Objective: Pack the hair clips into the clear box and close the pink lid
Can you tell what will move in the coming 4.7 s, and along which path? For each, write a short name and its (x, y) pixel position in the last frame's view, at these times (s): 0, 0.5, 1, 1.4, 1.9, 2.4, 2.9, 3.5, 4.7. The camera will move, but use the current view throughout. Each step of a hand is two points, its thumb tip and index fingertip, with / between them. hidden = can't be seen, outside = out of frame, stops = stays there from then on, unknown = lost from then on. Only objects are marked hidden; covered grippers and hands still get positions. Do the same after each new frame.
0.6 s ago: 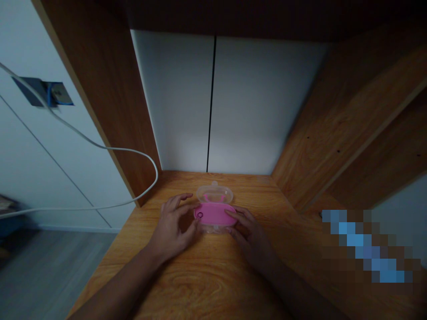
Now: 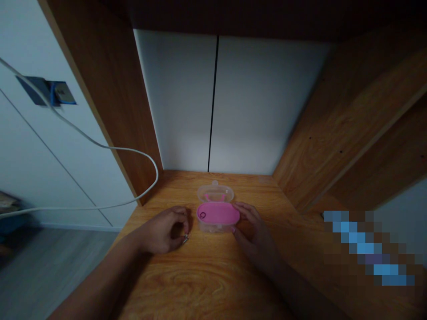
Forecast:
clear plastic box with hinged lid: (217, 215) (217, 215) (217, 215) (217, 215) (217, 215) (217, 215) (217, 215) (217, 215) (224, 223)
pink oval tray: (218, 213) (218, 213) (218, 213) (218, 213) (218, 213) (218, 213) (218, 213) (218, 213) (227, 226)
small black ring: (203, 215) (203, 215) (203, 215) (203, 215) (203, 215) (203, 215) (203, 215) (203, 215) (215, 231)
small silver ring: (186, 237) (187, 239) (188, 242) (195, 248) (204, 261) (216, 254) (221, 251) (224, 251) (239, 216)
left hand: (182, 239)/(187, 237) (184, 242)/(187, 241) (182, 245)/(188, 245) (188, 251)/(194, 252) (198, 266)/(206, 269) (216, 261)/(218, 257) (222, 252)/(219, 254) (224, 251)/(223, 258) (218, 245)/(218, 215)
right hand: (235, 227)/(232, 207) (237, 226)/(233, 208) (237, 226)/(233, 207) (238, 234)/(234, 218) (209, 264)/(204, 267) (222, 256)/(221, 257) (223, 257)/(219, 251) (222, 256)/(223, 248) (239, 216)/(239, 214)

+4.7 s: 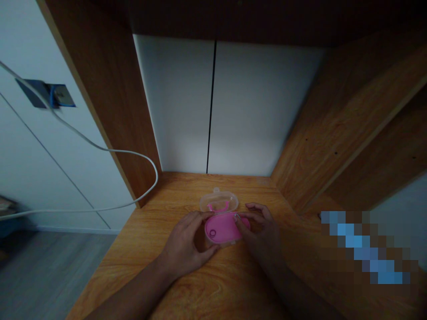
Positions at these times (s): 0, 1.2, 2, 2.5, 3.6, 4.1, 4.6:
pink oval tray: (225, 228) (219, 220) stops
small black ring: (213, 233) (203, 222) stops
thin silver ring: hidden (186, 237) (179, 240) (181, 235) (216, 253) (219, 253) (233, 220)
left hand: (216, 246)/(216, 216) (185, 238)/(187, 232) (177, 240)/(176, 239) (179, 237)/(176, 238) (217, 257)/(209, 254) (220, 254)/(210, 253) (189, 234)/(189, 234)
right hand: (237, 217)/(237, 215) (234, 224)/(241, 204) (235, 223)/(241, 205) (239, 222)/(243, 205) (220, 260)/(213, 254) (221, 257)/(215, 252) (234, 220)/(235, 219)

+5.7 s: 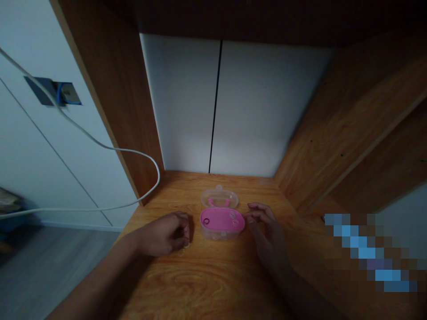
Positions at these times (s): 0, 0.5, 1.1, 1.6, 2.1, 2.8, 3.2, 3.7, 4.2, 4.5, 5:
clear plastic box with hinged lid: (221, 221) (221, 221) (221, 221) (221, 221) (221, 221) (221, 221) (221, 221) (221, 221) (222, 221) (228, 226) (229, 229)
pink oval tray: (222, 220) (222, 220) (222, 220) (222, 220) (222, 220) (222, 220) (222, 220) (222, 220) (221, 220) (228, 227) (228, 232)
small black ring: (206, 220) (206, 220) (206, 220) (206, 220) (206, 220) (206, 220) (206, 220) (206, 220) (206, 220) (214, 230) (216, 233)
small gold ring: (187, 245) (183, 248) (201, 270) (222, 258) (224, 256) (222, 255) (221, 258) (225, 251) (235, 223) (232, 225) (229, 226)
left hand: (186, 240)/(188, 242) (177, 251)/(182, 252) (199, 270)/(197, 268) (221, 264)/(221, 261) (223, 259)/(226, 261) (223, 264)/(223, 266) (221, 263)/(218, 268) (214, 243)/(206, 259) (215, 239)/(206, 213) (217, 246)/(211, 222) (217, 252)/(213, 226)
right hand: (250, 216)/(245, 219) (249, 216)/(244, 220) (226, 263)/(223, 263) (230, 257)/(227, 262) (228, 254)/(224, 254) (229, 262)/(222, 252) (221, 265)/(216, 253) (226, 253)/(228, 250) (237, 223)/(237, 221) (235, 224)/(234, 222) (241, 217)/(242, 204)

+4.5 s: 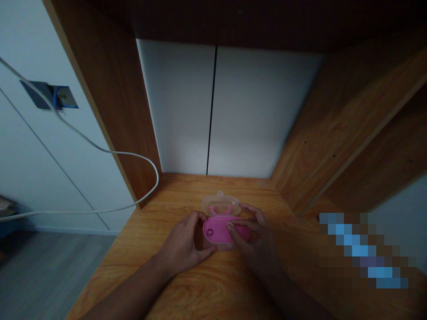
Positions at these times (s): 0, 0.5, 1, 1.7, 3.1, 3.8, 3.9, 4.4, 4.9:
clear plastic box with hinged lid: (223, 227) (225, 230) (222, 227) (220, 226) (218, 228) (217, 228) (218, 228) (251, 202) hidden
pink oval tray: (224, 228) (225, 233) (222, 227) (220, 223) (218, 226) (217, 227) (218, 227) (252, 198) hidden
small black ring: (210, 232) (212, 234) (205, 226) (204, 226) hidden hidden hidden hidden hidden
small gold ring: (229, 226) (225, 227) (220, 220) (217, 218) hidden hidden hidden hidden hidden
left hand: (213, 248)/(207, 223) (214, 253)/(209, 227) (211, 241)/(202, 216) (207, 240)/(214, 211) (218, 241)/(212, 218) (220, 240)/(212, 218) (219, 241)/(212, 216) (202, 221)/(195, 203) (190, 223)/(195, 210)
right hand: (231, 225)/(230, 224) (237, 218)/(238, 205) (245, 221)/(247, 200) (229, 238)/(226, 225) (227, 242)/(223, 227) (227, 242)/(218, 225) (228, 242)/(218, 226) (251, 207)/(261, 193) unknown

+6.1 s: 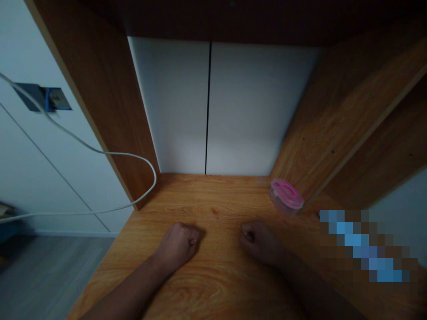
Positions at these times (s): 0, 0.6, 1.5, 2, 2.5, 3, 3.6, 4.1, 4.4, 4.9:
clear plastic box with hinged lid: (286, 197) (286, 197) (286, 197) (285, 197) (272, 195) (216, 222) (215, 230) (217, 234) (217, 234) (211, 228)
pink oval tray: (287, 194) (287, 194) (287, 194) (286, 194) (273, 192) (216, 218) (214, 228) (216, 233) (216, 233) (211, 226)
small black ring: (277, 185) (277, 185) (277, 185) (254, 196) (229, 208) (201, 221) (207, 236) (211, 244) (212, 243) (200, 229)
left hand: (188, 243)/(186, 248) (189, 242)/(188, 249) (189, 241)/(187, 247) (190, 240)/(188, 247) (188, 239)/(185, 244) (211, 243)/(198, 200) (217, 254)/(210, 218) (220, 256)/(213, 228) (220, 256)/(212, 231) (212, 247)/(208, 212)
right hand: (244, 237)/(253, 243) (243, 236)/(253, 242) (248, 220)/(256, 229) (281, 198)/(299, 197) (271, 201)/(280, 196) (235, 228)/(231, 211) (227, 241)/(223, 215) (232, 246)/(221, 215) (234, 250)/(220, 217) (228, 242)/(220, 216)

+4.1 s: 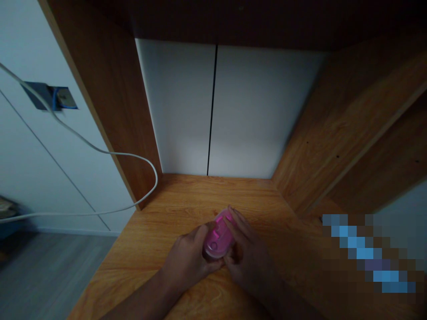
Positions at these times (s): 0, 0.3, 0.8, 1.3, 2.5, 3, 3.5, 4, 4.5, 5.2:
clear plastic box with hinged lid: (219, 236) (219, 236) (214, 231) (221, 231) (220, 226) stops
pink oval tray: (219, 236) (219, 235) (214, 229) (222, 231) (220, 226) (200, 215) (163, 203) (163, 203) (163, 203) (183, 206)
small black ring: (213, 246) (214, 246) (202, 232) (205, 228) (204, 226) (182, 211) (154, 193) (159, 194) hidden hidden
small silver ring: hidden hidden hidden hidden (233, 221) (215, 213) (172, 207) hidden hidden hidden
thin silver ring: hidden hidden hidden hidden (236, 230) (215, 222) (170, 213) hidden hidden hidden
small gold ring: hidden hidden hidden (219, 223) (218, 219) (199, 209) (165, 199) (167, 200) hidden hidden
left hand: (221, 259)/(215, 230) (222, 259)/(214, 234) (214, 249)/(211, 214) (211, 247)/(202, 201) (214, 248)/(208, 208) (186, 221)/(193, 203) (150, 194)/(163, 187) (152, 194)/(159, 186) (158, 192)/(160, 186) (188, 205)/(183, 193)
right hand: (234, 249)/(224, 218) (236, 253)/(223, 219) (230, 246)/(223, 219) (246, 224)/(242, 210) (232, 238)/(233, 215) (230, 245)/(234, 213) (230, 238)/(231, 214) (234, 232)/(231, 216) (233, 232)/(230, 216) (222, 259)/(212, 254)

